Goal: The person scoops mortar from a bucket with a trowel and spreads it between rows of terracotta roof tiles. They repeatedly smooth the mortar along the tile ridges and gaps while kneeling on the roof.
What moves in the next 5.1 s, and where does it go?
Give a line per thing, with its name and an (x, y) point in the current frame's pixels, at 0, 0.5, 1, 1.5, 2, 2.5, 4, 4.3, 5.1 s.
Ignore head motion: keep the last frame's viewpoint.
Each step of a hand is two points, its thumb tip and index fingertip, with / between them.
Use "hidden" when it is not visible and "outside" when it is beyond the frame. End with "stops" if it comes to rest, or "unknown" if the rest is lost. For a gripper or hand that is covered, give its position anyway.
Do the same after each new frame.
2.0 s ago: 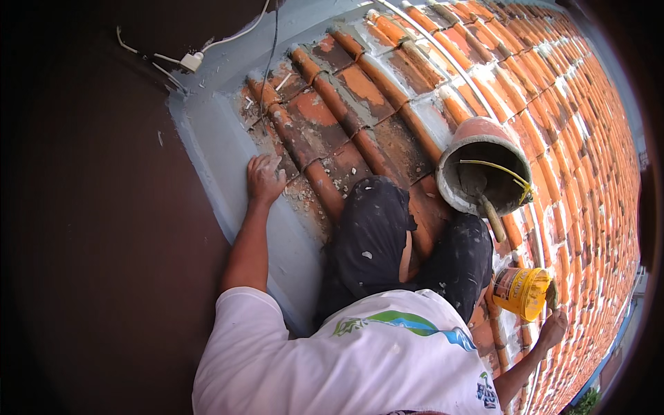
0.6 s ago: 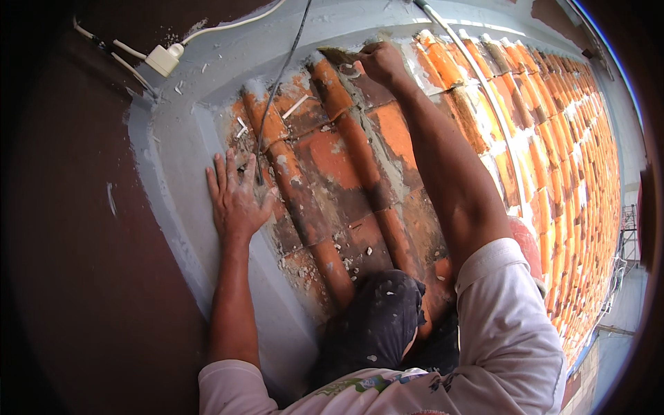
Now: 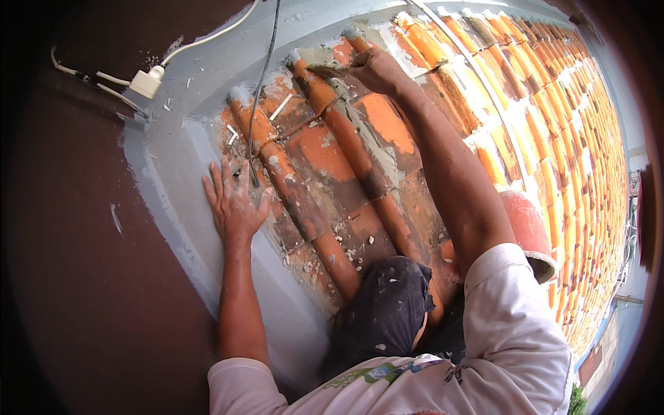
mortar-covered paintbrush: (332, 72) (345, 85) (356, 96) (362, 110) (350, 90) (326, 60) (360, 124) (369, 114) (354, 107)
right hand: (349, 69)/(353, 66) (366, 80)/(366, 84) (373, 103)/(371, 111) (363, 127)/(359, 128) (363, 104)/(360, 103) (353, 76)/(345, 72) (389, 147)/(381, 143) (386, 123)/(377, 129) (359, 119)/(357, 129)

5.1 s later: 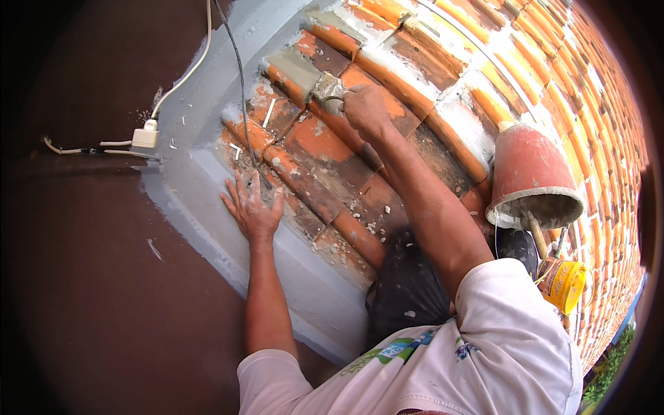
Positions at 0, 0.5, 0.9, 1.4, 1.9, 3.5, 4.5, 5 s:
mortar-covered paintbrush: (331, 91) (327, 89) (328, 89) (340, 96) (339, 99) (395, 133) (395, 146) (404, 152)
right hand: (339, 100)/(342, 110) (332, 104)/(335, 112) (329, 113)/(330, 116) (365, 101)/(363, 99) (368, 100)/(364, 102) (415, 128)/(412, 123) (416, 160)/(418, 159) (429, 165)/(427, 161)

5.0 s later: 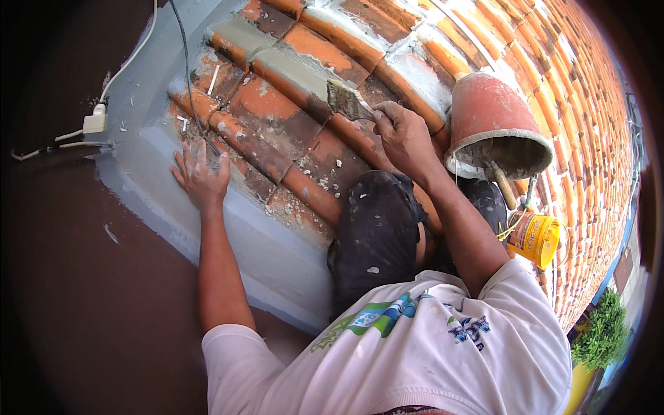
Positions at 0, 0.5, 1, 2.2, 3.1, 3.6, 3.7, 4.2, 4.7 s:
mortar-covered paintbrush: (352, 103) (354, 110) (358, 96) (355, 107) (334, 114) (558, 261) (568, 278) hidden hidden
right hand: (379, 113)/(377, 110) (370, 126)/(366, 128) (377, 110)/(378, 111) (368, 120)/(371, 124) (351, 118)/(348, 116) (576, 287)/(570, 279) (577, 298)/(572, 296) (537, 238)/(537, 235) (509, 215)/(509, 210)

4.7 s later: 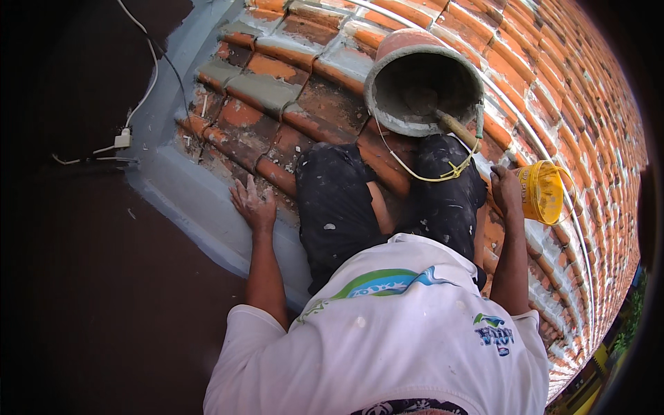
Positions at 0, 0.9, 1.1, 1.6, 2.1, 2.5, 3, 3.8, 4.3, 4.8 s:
left hand: (267, 190)/(248, 176) (256, 209)/(254, 196) (270, 208)/(265, 194) (285, 204)/(280, 191) (290, 207)/(283, 194) (299, 218)/(284, 197) (298, 238)/(289, 224) (305, 235)/(298, 220) (297, 232)/(286, 218) (287, 238)/(276, 227)
right hand: (493, 173)/(494, 169) (488, 295)/(488, 296) (453, 334)/(456, 343) (430, 314)/(442, 329) (427, 326)/(440, 331) (499, 261)/(504, 255) (475, 146)/(501, 121) (489, 154)/(496, 138) (483, 149)/(498, 130) (485, 141)/(504, 125)

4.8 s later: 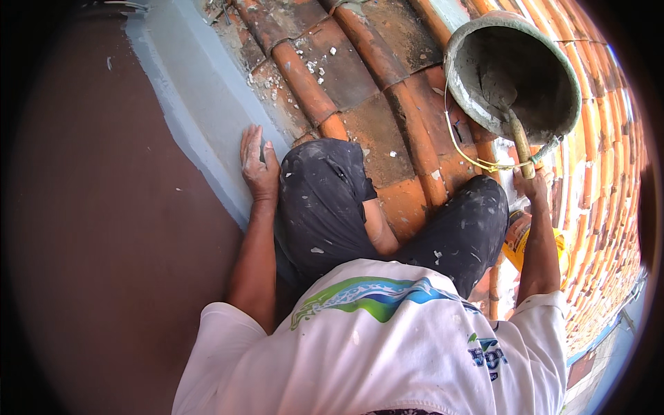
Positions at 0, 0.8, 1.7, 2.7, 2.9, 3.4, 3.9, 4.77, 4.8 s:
left hand: (269, 142)/(263, 125) (295, 302)/(299, 298) (363, 263)/(363, 264) (376, 265)/(380, 274) (386, 258)/(391, 266) (344, 76)/(327, 50) (343, 66)/(340, 59) (322, 63)/(314, 47) (323, 63)/(314, 47)
right hand: (518, 168)/(543, 169) (428, 284)/(425, 281) (457, 333)/(458, 334) (471, 324)/(475, 324) (470, 326)/(475, 326) (472, 325)/(478, 325) (474, 326)/(480, 325) (475, 292)/(483, 290) (475, 292)/(483, 290)

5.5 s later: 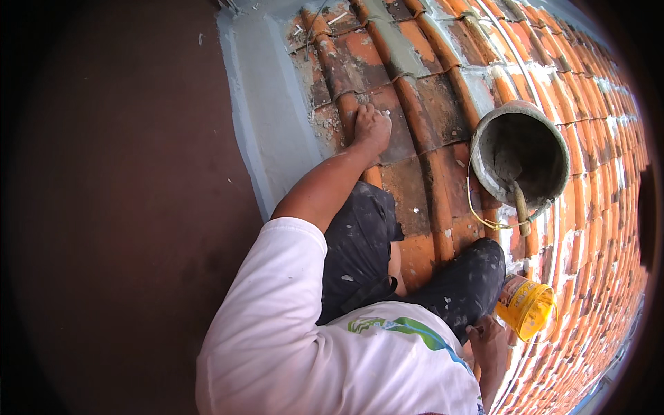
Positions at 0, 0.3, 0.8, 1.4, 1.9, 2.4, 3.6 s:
left hand: (381, 127)/(379, 119) (380, 127)/(381, 119) (348, 96)/(347, 100) (374, 140)/(371, 130) (359, 118)/(352, 108) (364, 126)/(363, 122) (387, 111)/(385, 107)
right hand: (471, 330)/(479, 330) (471, 328)/(479, 328) (471, 327)/(478, 327) (470, 319)/(478, 319) (471, 312)/(479, 313) stops

